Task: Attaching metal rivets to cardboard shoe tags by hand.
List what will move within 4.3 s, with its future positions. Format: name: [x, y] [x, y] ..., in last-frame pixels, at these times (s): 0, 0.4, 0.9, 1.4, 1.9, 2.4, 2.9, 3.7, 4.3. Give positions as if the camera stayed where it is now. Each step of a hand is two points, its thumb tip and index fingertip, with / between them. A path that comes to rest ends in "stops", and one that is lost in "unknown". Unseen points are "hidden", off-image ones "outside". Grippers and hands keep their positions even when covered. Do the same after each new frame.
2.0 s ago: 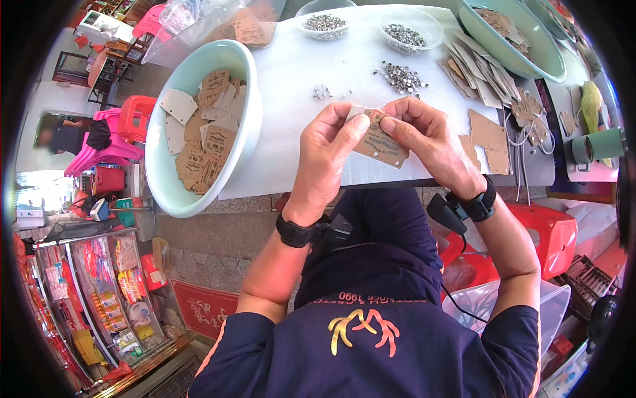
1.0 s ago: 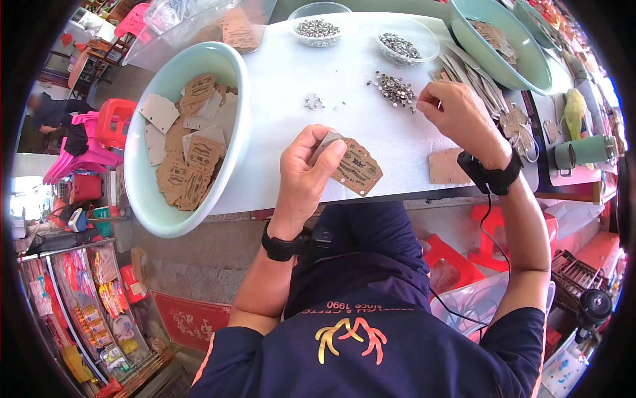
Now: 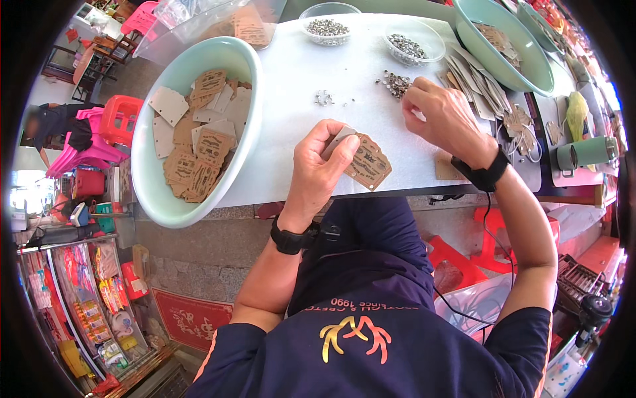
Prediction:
brown printed cardboard tag with grey backing: [361, 159] [361, 159] [361, 160] [365, 158] [366, 148] [370, 147] [371, 147] [373, 150] [377, 158]
small silver metal rivet: hidden hidden hidden [398, 123] [381, 134] [379, 133] [383, 133] hidden hidden
left hand: [354, 142]/[356, 136] [354, 139]/[355, 138] [355, 143]/[356, 136] [358, 138]/[358, 133] [362, 129]/[356, 128] [371, 136]/[365, 133] [372, 139]/[366, 134] [372, 142]/[367, 136] [376, 147]/[368, 140]
right hand: [413, 108]/[418, 107] [418, 112]/[417, 107] [409, 121]/[412, 118] [406, 120]/[400, 130] [389, 140]/[386, 140] [387, 141]/[389, 136] [390, 141]/[392, 135] [391, 133]/[397, 122] [391, 145]/[391, 137]

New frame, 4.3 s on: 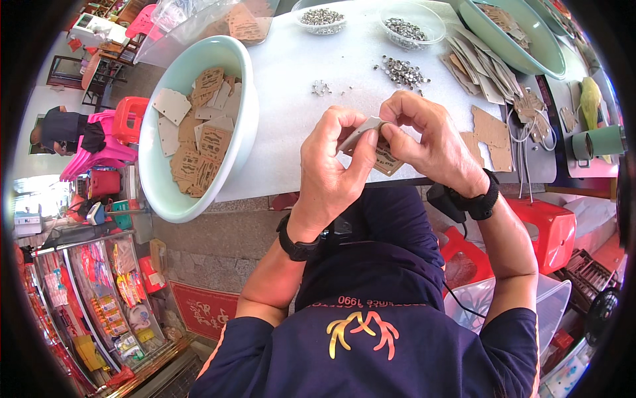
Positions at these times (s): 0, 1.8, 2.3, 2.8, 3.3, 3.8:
brown printed cardboard tag with grey backing: [374, 146] [317, 142] [318, 141] [319, 140] [324, 139] [327, 126]
small silver metal rivet: hidden [311, 117] [313, 117] [313, 115] [321, 112] [326, 100]
left hand: [372, 135]/[363, 128] [318, 146]/[321, 123] [323, 150]/[325, 121] [324, 147]/[329, 122] [330, 144]/[335, 123] [333, 135]/[336, 112]
right hand: [388, 133]/[389, 125] [370, 82]/[374, 81] [358, 83]/[362, 80] [364, 83]/[371, 81] [370, 86]/[375, 85] [368, 109]/[369, 105]

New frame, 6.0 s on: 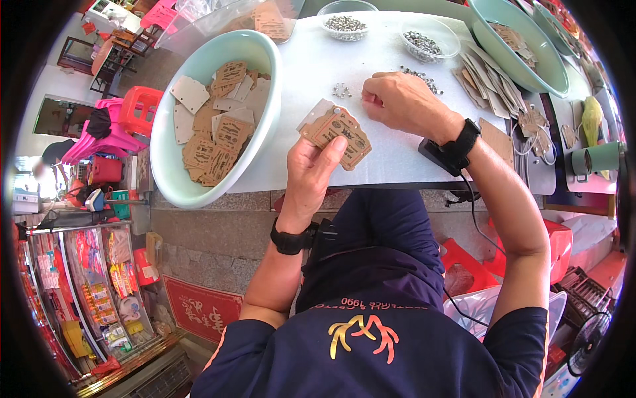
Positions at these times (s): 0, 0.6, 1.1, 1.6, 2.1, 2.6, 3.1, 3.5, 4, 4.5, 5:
brown printed cardboard tag with grey backing: [336, 133] [345, 132] [346, 131] [346, 130] [348, 128] [345, 123] [348, 125] [343, 128] [340, 134] stops
small silver metal rivet: [337, 110] [350, 110] [350, 108] [350, 108] [351, 108] [349, 101] [350, 102] [346, 106] [344, 112] stops
left hand: [340, 140]/[344, 118] [348, 139]/[353, 117] [349, 139]/[354, 117] [352, 137]/[356, 117] [351, 132]/[357, 120] [353, 123]/[358, 108] [357, 125]/[366, 116] [353, 128]/[361, 117] [349, 132]/[355, 120] stops
right hand: [372, 102]/[376, 98] [374, 121]/[368, 134] [378, 120]/[371, 131] [373, 134]/[371, 127] [380, 128]/[373, 128] [375, 119]/[374, 121] [380, 136]/[377, 143] [377, 139]/[374, 148] [470, 79]/[473, 78] [447, 92]/[450, 90] [460, 104]/[461, 102]

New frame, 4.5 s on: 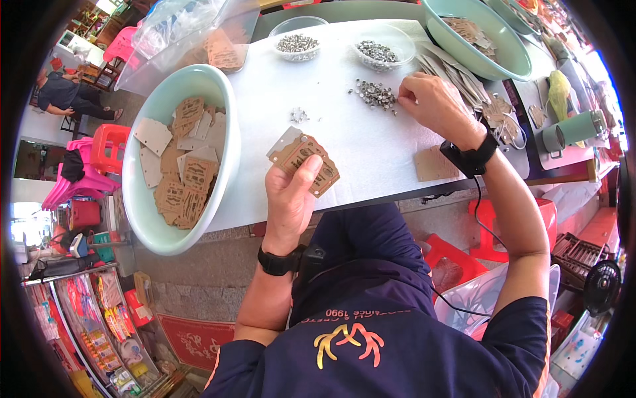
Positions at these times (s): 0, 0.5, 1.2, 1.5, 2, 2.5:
brown printed cardboard tag with grey backing: [303, 161] [304, 161] [310, 157] [315, 158] [323, 156] [323, 160]
small silver metal rivet: [303, 139] [304, 138] [313, 133] [321, 134] [335, 137] [338, 142]
left hand: [311, 160]/[315, 146] [312, 159]/[316, 145] [320, 157]/[322, 141] [330, 156]/[333, 140] [343, 157]/[348, 150] [342, 162]/[347, 151]
right hand: [407, 98]/[410, 95] [421, 107]/[422, 105] [400, 123]/[402, 120] [356, 158]/[357, 153] [357, 160]/[360, 153] [356, 161]/[356, 149]

